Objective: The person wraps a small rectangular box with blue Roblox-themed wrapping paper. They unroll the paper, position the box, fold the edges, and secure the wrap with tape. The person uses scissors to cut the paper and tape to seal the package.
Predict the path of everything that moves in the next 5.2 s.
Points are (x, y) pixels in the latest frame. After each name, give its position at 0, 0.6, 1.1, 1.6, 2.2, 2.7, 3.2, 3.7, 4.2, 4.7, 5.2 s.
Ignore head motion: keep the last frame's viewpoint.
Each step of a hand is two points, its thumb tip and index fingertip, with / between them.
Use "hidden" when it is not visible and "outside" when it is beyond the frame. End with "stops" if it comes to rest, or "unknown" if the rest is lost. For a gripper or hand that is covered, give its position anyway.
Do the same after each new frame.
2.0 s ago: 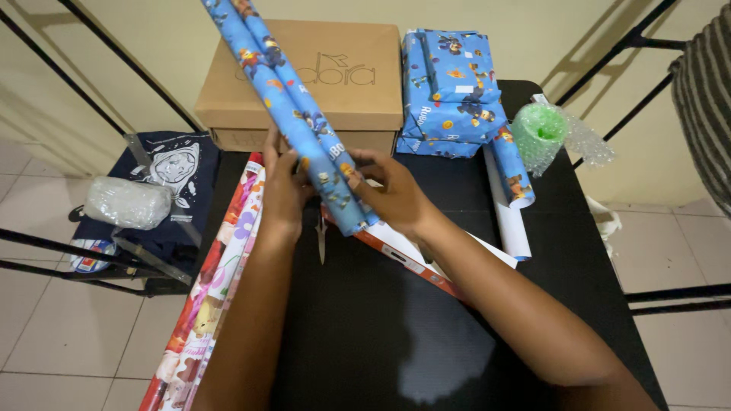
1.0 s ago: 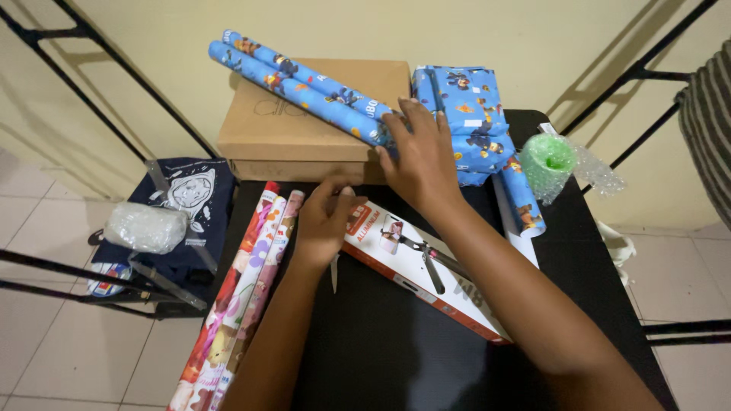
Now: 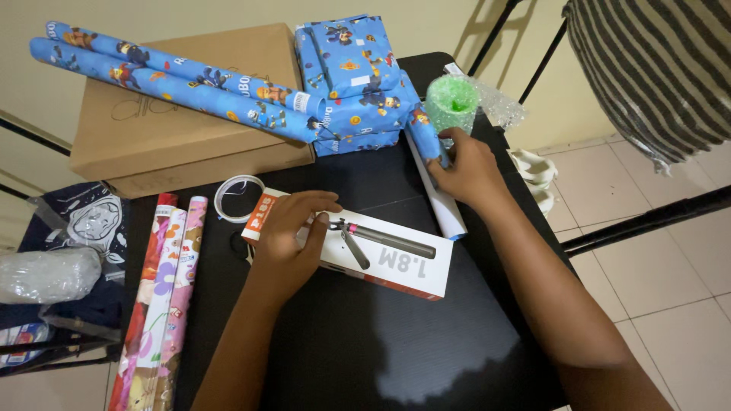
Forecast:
large wrapping paper sheet, white side out: (440, 194) (433, 175) (456, 106) (385, 138) (346, 158) (357, 152) (334, 162) (333, 157) (349, 145) (360, 146) (370, 139)
white and orange selfie stick box: (348, 244) (348, 244) (345, 245) (343, 275) stops
left hand: (324, 215)/(334, 206) (328, 218)/(338, 211) (332, 217)/(341, 213) (360, 227)/(344, 177) (348, 220)/(327, 189) (304, 216)/(280, 172) (236, 187)/(197, 142) (230, 182)/(214, 164) (248, 189)/(234, 166) (258, 181)/(250, 158) (257, 176)/(243, 160)
right hand: (428, 162)/(442, 136) (427, 201)/(441, 162) (461, 179)/(484, 134) (419, 230)/(416, 166) (420, 225)/(389, 172) (462, 202)/(435, 149) (457, 186)/(447, 135) (440, 204)/(448, 123) (460, 187)/(481, 130) (466, 202)/(472, 201) (478, 192)/(492, 202)

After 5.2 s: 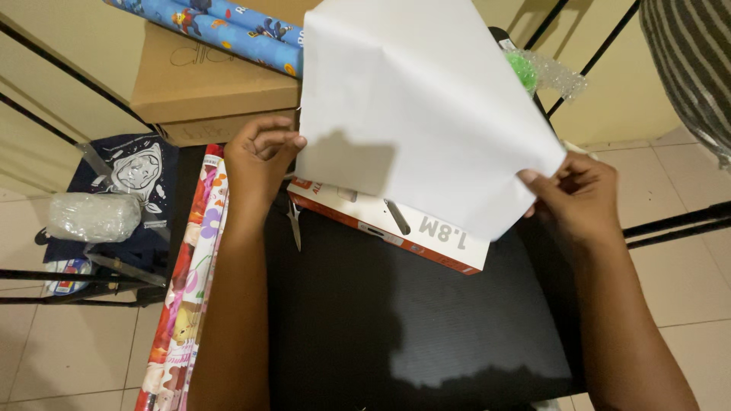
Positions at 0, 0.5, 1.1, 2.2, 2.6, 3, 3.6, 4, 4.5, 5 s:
large wrapping paper sheet, white side out: (417, 108) (436, 104) (407, 124) (399, 112) (359, 87) (277, 77) (269, 78) stops
small blue Roblox wrapping paper sheet: (461, 101) (461, 101) (461, 101) (461, 101) (461, 101) (461, 101) (461, 101) (474, 123) (477, 121) (530, 71)
white and orange selfie stick box: (388, 225) (388, 225) (388, 225) (388, 225) (388, 225) (388, 225) (388, 225) (408, 212) (392, 210) (436, 229)
left hand: (299, 142)/(287, 125) (310, 127)/(302, 116) (300, 162)/(293, 163) (303, 159)/(288, 126) (256, 132)/(227, 111) (219, 137)/(183, 116) (323, 167)/(321, 151) (369, 190)/(370, 188) (336, 180)/(335, 161) (370, 208)/(369, 183)
right hand: (523, 172)/(537, 183) (575, 146)/(574, 153) (488, 201)/(504, 152) (492, 200)/(516, 133) (470, 162)/(499, 85) (428, 138)/(423, 108) (439, 166)/(433, 158) (488, 150)/(497, 142) (485, 163)/(501, 138) (556, 137)/(559, 113)

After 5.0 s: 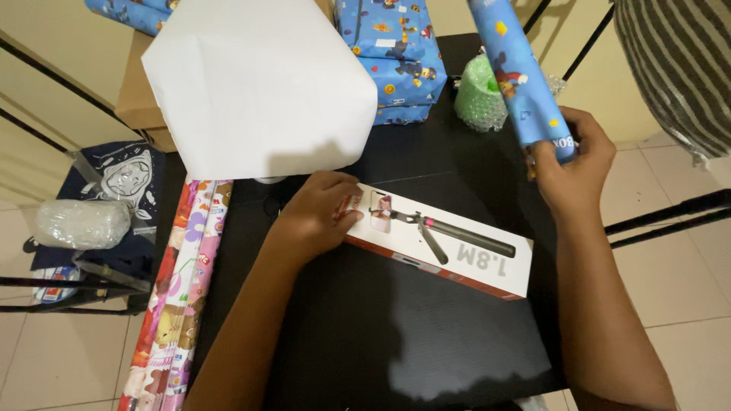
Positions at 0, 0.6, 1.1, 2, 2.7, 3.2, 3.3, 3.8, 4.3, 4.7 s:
small blue Roblox wrapping paper sheet: (520, 80) (350, 158) (373, 154) (430, 136) (324, 127) (314, 145) (313, 140) (301, 136) (284, 132) (299, 141)
white and orange selfie stick box: (425, 237) (415, 264) (415, 264) (415, 264) (415, 264) (415, 264) (415, 264) (415, 264) (406, 255) (434, 256)
left hand: (361, 214)/(360, 189) (365, 177)/(331, 135) (373, 178)/(369, 160) (369, 184)/(351, 188) (237, 154)/(233, 143) (247, 188)/(239, 176) (253, 188)/(245, 177) (233, 182)/(227, 174) (228, 182)/(222, 175) (235, 181)/(227, 172)
right hand: (546, 145)/(549, 121) (419, 228)/(404, 192) (426, 217)/(412, 190) (502, 152)/(523, 122) (481, 116)/(480, 125) (451, 146)/(456, 135) (457, 139)/(481, 121) (440, 177)/(426, 148) (402, 271)/(393, 166) (451, 270)/(431, 167)

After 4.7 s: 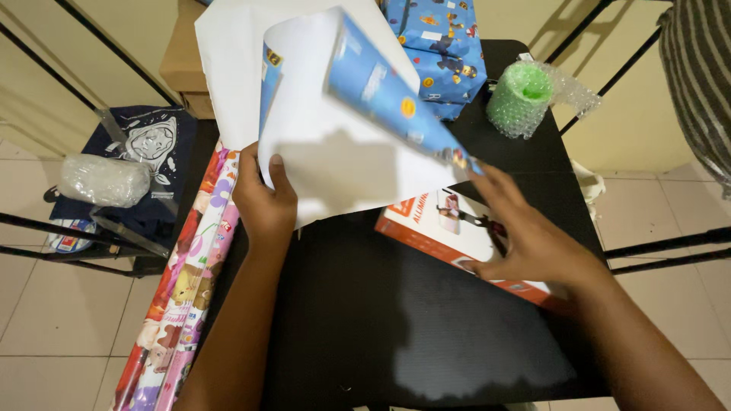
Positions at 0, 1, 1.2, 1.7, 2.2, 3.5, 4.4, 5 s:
small blue Roblox wrapping paper sheet: (354, 120) (389, 173) (396, 203) (392, 209) (393, 231) (398, 253) (399, 244) (403, 245)
white and orange selfie stick box: (474, 245) (544, 188) (491, 188) (487, 172) (503, 149) (429, 216) (457, 228) (455, 237)
left hand: (277, 153)/(270, 144) (339, 173)/(340, 158) (359, 175)/(364, 165) (350, 180)/(359, 175) (355, 192)/(363, 188) (325, 190)/(330, 190) (322, 194)/(319, 192) (322, 192)/(316, 188)
right hand: (473, 269)/(469, 166) (569, 241)/(558, 154) (527, 210)/(511, 147) (522, 148)/(479, 136) (511, 142)/(536, 124) (418, 243)/(408, 163) (434, 258)/(425, 185) (433, 270)/(416, 200)

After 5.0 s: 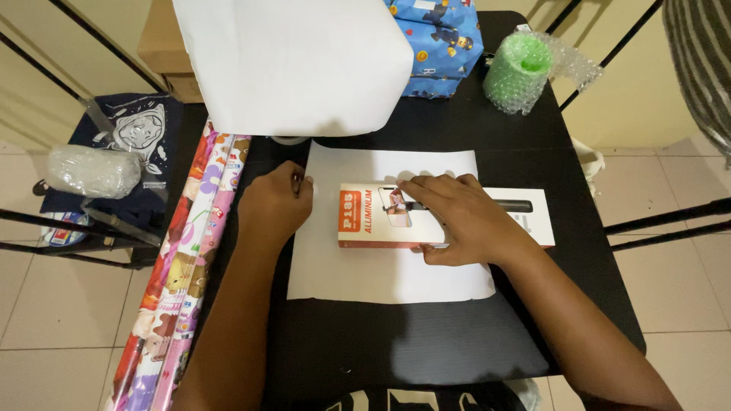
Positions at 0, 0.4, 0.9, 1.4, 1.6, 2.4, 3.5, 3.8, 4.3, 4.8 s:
small blue Roblox wrapping paper sheet: (391, 228) (390, 230) (401, 234) (401, 234) (401, 234) (390, 211) (396, 210) (394, 209) (370, 197) (362, 196)
white and orange selfie stick box: (443, 217) (445, 217) (444, 217) (446, 216) (445, 212) (446, 214) (437, 204) (436, 202) (414, 194) (409, 200)
left hand: (307, 179)/(300, 175) (309, 177)/(305, 174) (313, 187)/(329, 167) (385, 235)/(392, 228) (388, 239)/(399, 237) (338, 207)/(312, 204) (387, 219)/(383, 199) (381, 216)/(378, 198) (356, 208)/(354, 190) (360, 222)/(390, 205)
right hand: (423, 252)/(403, 181) (424, 253)/(403, 183) (422, 251)/(402, 184) (432, 252)/(421, 212) (438, 286)/(437, 263) (476, 256)/(476, 245) (485, 217)/(489, 216) (505, 192)/(486, 190) (452, 180)/(451, 165) (427, 160)/(430, 152)

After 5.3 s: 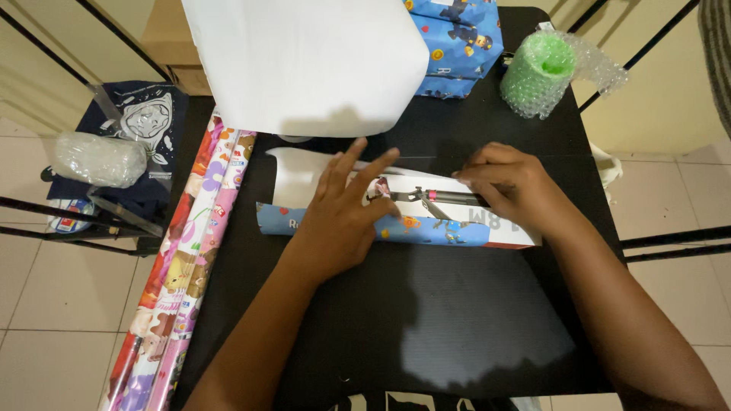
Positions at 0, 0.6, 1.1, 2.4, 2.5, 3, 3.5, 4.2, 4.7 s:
small blue Roblox wrapping paper sheet: (377, 205) (379, 206) (370, 206) (349, 210) (348, 211) (361, 206) (386, 201) (379, 225) (415, 241)
white and orange selfie stick box: (428, 205) (424, 207) (421, 205) (430, 205) (430, 206) (434, 204) (433, 205) (433, 207) (465, 192)
left hand: (369, 225)/(389, 214) (359, 213)/(377, 186) (363, 214)/(360, 176) (294, 182)/(297, 182) (294, 182)/(297, 182) (373, 234)/(369, 205) (380, 254)/(372, 236) (294, 183)/(282, 168) (323, 199)/(328, 182)
right hand: (472, 186)/(459, 178) (478, 216)/(462, 196) (434, 226)/(447, 189) (425, 207)/(419, 183) (424, 207)/(418, 184) (421, 207)/(420, 183) (457, 216)/(460, 159) (447, 243)/(440, 180) (478, 233)/(479, 168)

